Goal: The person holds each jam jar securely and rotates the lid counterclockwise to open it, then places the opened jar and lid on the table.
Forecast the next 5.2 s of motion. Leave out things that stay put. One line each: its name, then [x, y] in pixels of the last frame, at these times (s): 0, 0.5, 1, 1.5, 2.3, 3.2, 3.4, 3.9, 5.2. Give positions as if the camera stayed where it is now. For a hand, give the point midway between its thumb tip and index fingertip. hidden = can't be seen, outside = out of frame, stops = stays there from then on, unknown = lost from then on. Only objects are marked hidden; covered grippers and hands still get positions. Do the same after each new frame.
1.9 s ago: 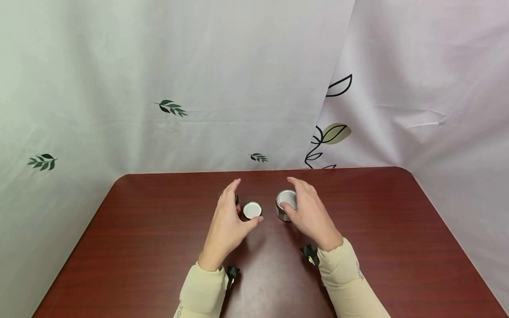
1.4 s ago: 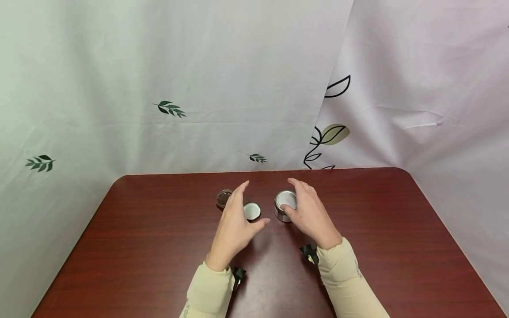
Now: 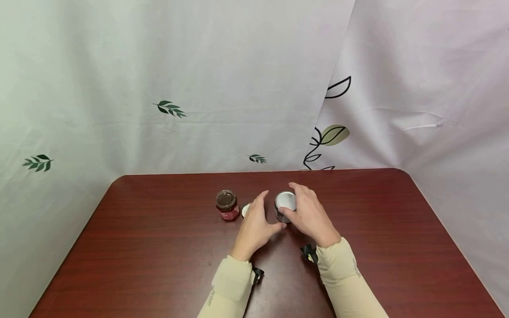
glass jar of dark jam: [282, 215] [282, 215] [279, 212] [279, 212] [279, 211] [279, 210] [278, 210] [278, 208] [277, 204]
left hand: [272, 209] [275, 210] [277, 209] [277, 209] [279, 209] [279, 209] [279, 209] [278, 205] [280, 200]

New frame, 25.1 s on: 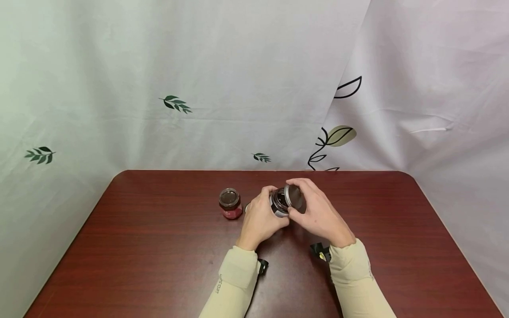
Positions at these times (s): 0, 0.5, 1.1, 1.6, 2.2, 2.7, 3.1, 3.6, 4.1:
silver metal jar lid: [296, 198] [298, 197] [300, 196] [302, 195] [303, 193] [306, 192] [307, 192] [309, 193] [312, 194]
right hand: [287, 197] [289, 196] [292, 195] [294, 194] [295, 192] [302, 191] [303, 193] [305, 194] [308, 195]

